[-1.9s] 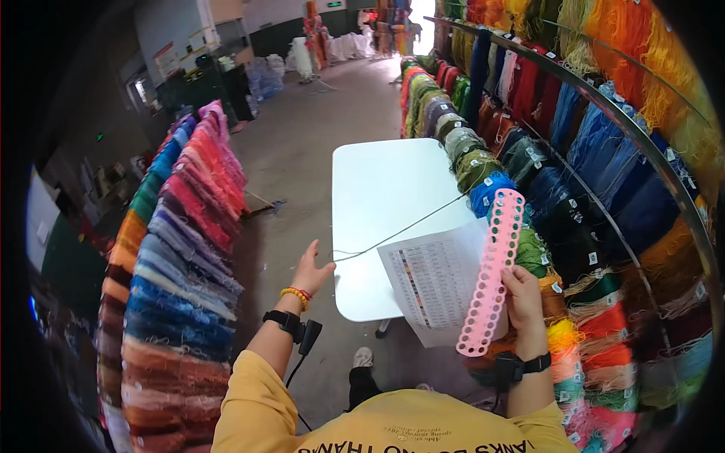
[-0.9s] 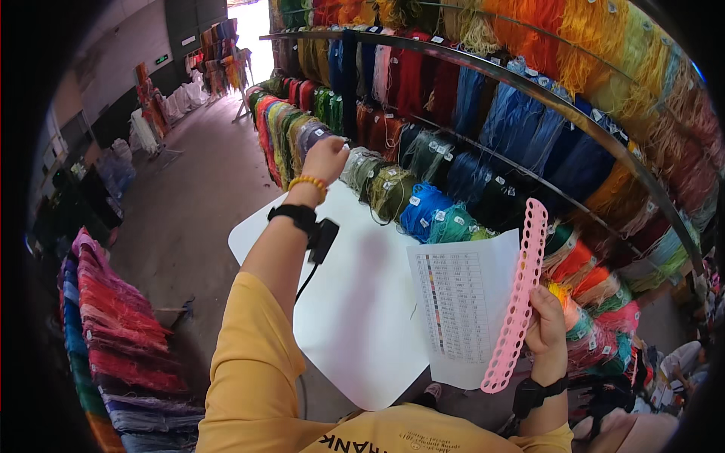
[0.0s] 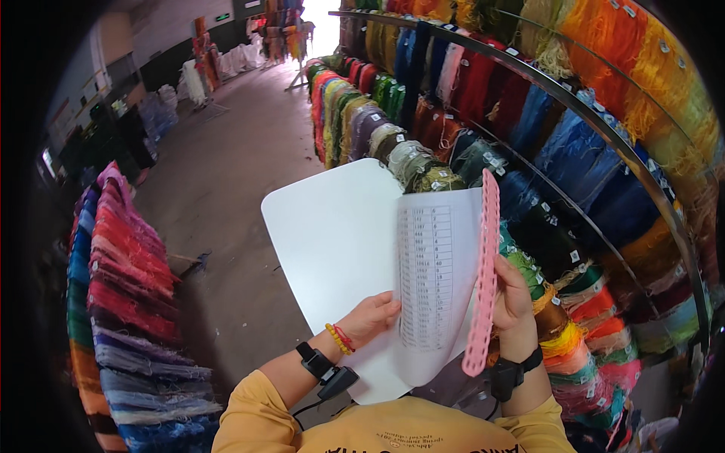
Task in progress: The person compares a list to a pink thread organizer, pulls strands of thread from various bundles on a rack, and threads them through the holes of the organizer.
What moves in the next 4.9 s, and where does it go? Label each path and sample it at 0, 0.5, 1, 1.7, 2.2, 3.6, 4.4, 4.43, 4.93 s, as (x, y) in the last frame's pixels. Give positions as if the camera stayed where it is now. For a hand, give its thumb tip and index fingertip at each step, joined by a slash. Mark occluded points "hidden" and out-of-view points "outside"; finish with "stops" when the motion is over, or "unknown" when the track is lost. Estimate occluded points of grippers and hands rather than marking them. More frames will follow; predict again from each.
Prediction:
pink thread organizer: (486, 274) (439, 280) (431, 287) (431, 292) (419, 301) (403, 342) (412, 340) stops
printed paper list: (435, 283) (384, 309) (384, 318) stops
left hand: (399, 301)/(411, 297) (356, 312)/(357, 310) (354, 324)/(350, 319) (348, 331)/(345, 325) (348, 331)/(342, 324) (345, 351)/(343, 355) (352, 354)/(343, 356) (353, 354)/(343, 357) unknown
right hand: (496, 257)/(484, 252) (446, 279)/(442, 283) (439, 282)/(434, 281) (440, 287)/(441, 286) (435, 300)/(430, 300) (416, 335)/(412, 310) (423, 334)/(419, 313) stops

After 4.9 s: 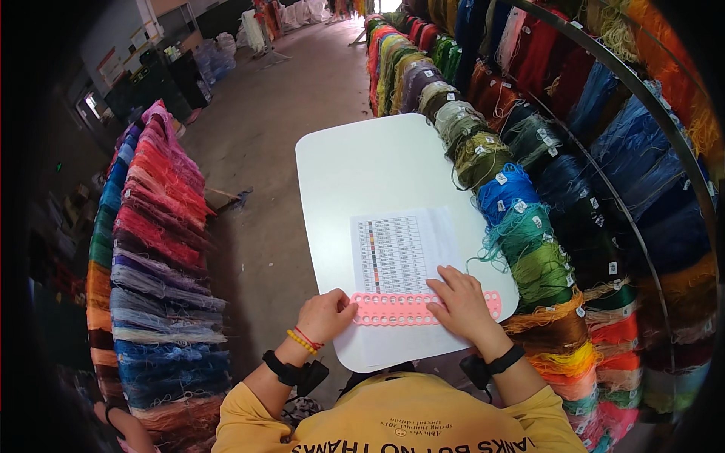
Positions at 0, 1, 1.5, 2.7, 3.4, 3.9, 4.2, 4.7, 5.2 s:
pink thread organizer: (421, 309) (396, 271) (370, 206) (356, 175) (339, 191) stops
right hand: (433, 306)/(432, 283) (408, 276)/(423, 257) (382, 218)/(404, 207) (338, 170)/(364, 165) (374, 20)/(377, 21) outside outside/(445, 4) stops

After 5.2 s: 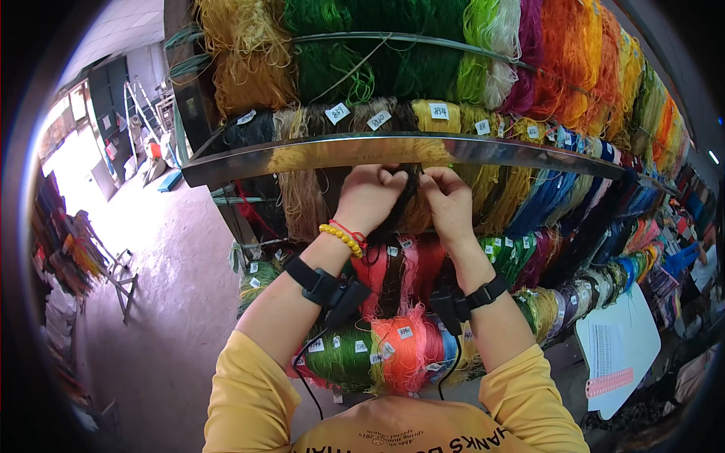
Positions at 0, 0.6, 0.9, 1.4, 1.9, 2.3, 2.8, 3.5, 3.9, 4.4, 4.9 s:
dark brown thread strands: hidden hidden hidden hidden (406, 187) (410, 192) (414, 197) (413, 206) stops
left hand: (398, 177)/(390, 178) (372, 220)/(369, 206) (379, 211)/(375, 204) (400, 167)/(399, 172) (391, 165)/(393, 172) (402, 177)/(399, 184) (411, 189)/(407, 184) (397, 189)/(400, 187) (405, 194)/(409, 198) (411, 202)/(409, 205) (404, 203)/(406, 205)
right hand: (422, 179)/(420, 178) (406, 181)/(413, 175) (400, 174)/(410, 173) (410, 179)/(413, 178) (413, 184)/(411, 182) (415, 195)/(410, 195) (419, 202)/(415, 201) (419, 208)/(416, 206) (417, 213)/(414, 211) stops

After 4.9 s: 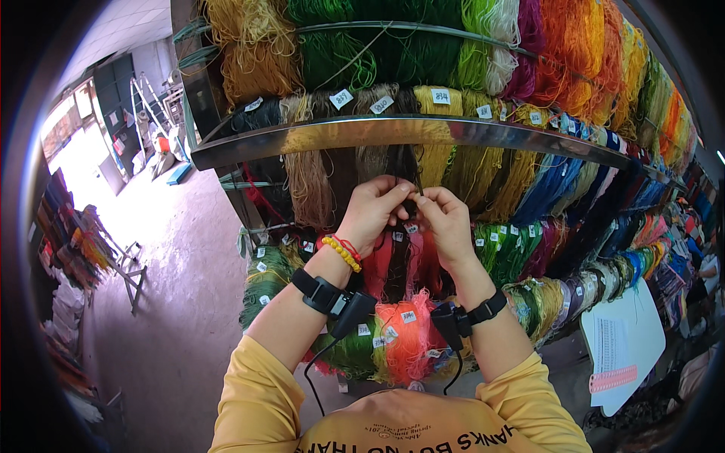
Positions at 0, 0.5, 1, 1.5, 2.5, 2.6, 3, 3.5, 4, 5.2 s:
dark brown thread strands: (417, 193) (427, 179) (433, 177) (429, 181) (425, 180) (426, 180) (425, 179) stops
left hand: (408, 187)/(411, 189) (417, 180)/(402, 173) (405, 190)/(409, 189) (406, 194)/(411, 197) (400, 191)/(396, 186) (399, 188)/(394, 184) (403, 189)/(399, 190) (395, 196)/(390, 196) (397, 181)/(398, 172) (410, 175)/(411, 175)
right hand: (420, 198)/(417, 198) (429, 188)/(426, 192) (429, 184)/(429, 195) (413, 187)/(409, 188) (422, 187)/(421, 189) (422, 187)/(421, 190) (415, 189)/(414, 189) (412, 185)/(410, 184) (419, 187)/(415, 185) (413, 183)/(410, 183)

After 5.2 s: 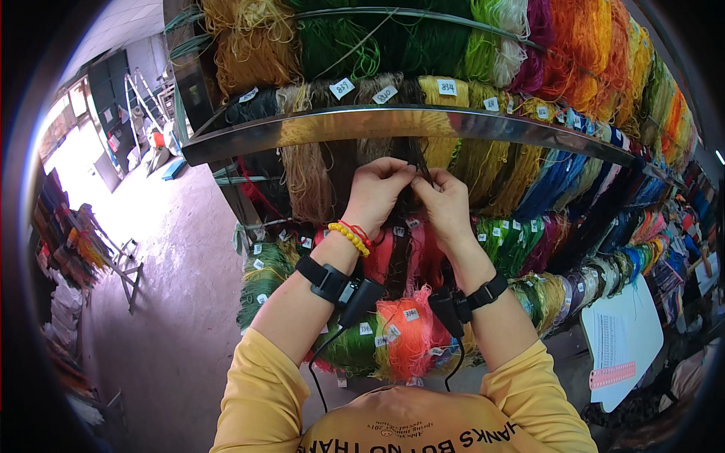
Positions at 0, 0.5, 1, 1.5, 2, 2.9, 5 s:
dark brown thread strands: (423, 172) (441, 164) (417, 197) (478, 227) (541, 315) (470, 276) outside
left hand: (412, 168)/(413, 169) (386, 164)/(380, 165) (413, 180)/(391, 179) (398, 173)/(384, 174) (387, 174)/(386, 175) (410, 96)/(411, 73) outside
right hand: (415, 176)/(412, 176) (443, 176)/(439, 177) (413, 208)/(408, 221) (495, 251)/(488, 270) (573, 341)/(549, 362) (503, 358)/(498, 377) outside

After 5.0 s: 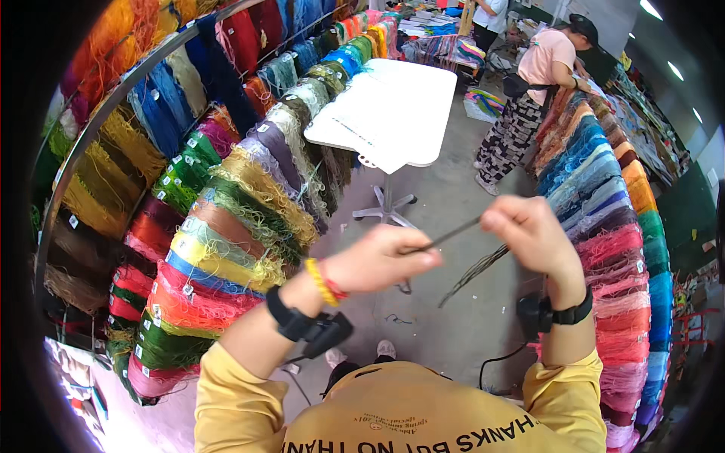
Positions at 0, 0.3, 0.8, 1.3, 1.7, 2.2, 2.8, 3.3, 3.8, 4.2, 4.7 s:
pink thread organizer: (391, 152) (391, 152) (391, 152) (391, 152) (391, 152) (391, 152) (408, 127) (406, 130) (404, 133) (403, 135) (400, 130)
dark brown thread strands: (459, 232) (440, 212) (356, 263) (391, 229) (466, 163) (424, 149) (424, 157) (420, 165) (385, 170) (384, 168) (378, 171)
left hand: (434, 263)/(434, 263) (343, 206)/(341, 227) (355, 235)/(353, 244) (385, 228)/(387, 237) (374, 189)/(375, 189) (374, 177)/(374, 176) (371, 178)/(372, 175) (367, 181)/(369, 178) (364, 192)/(365, 188) (362, 185)/(363, 184) (360, 163)/(375, 161)
right hand: (486, 220)/(492, 227) (533, 220)/(530, 234) (366, 244)/(361, 203) (400, 227)/(405, 226) (502, 106)/(500, 114) (381, 168)/(381, 167) (377, 177)/(375, 171) (370, 178)/(372, 175) (393, 166)/(390, 159) (394, 166)/(390, 160) (387, 165)/(385, 160)

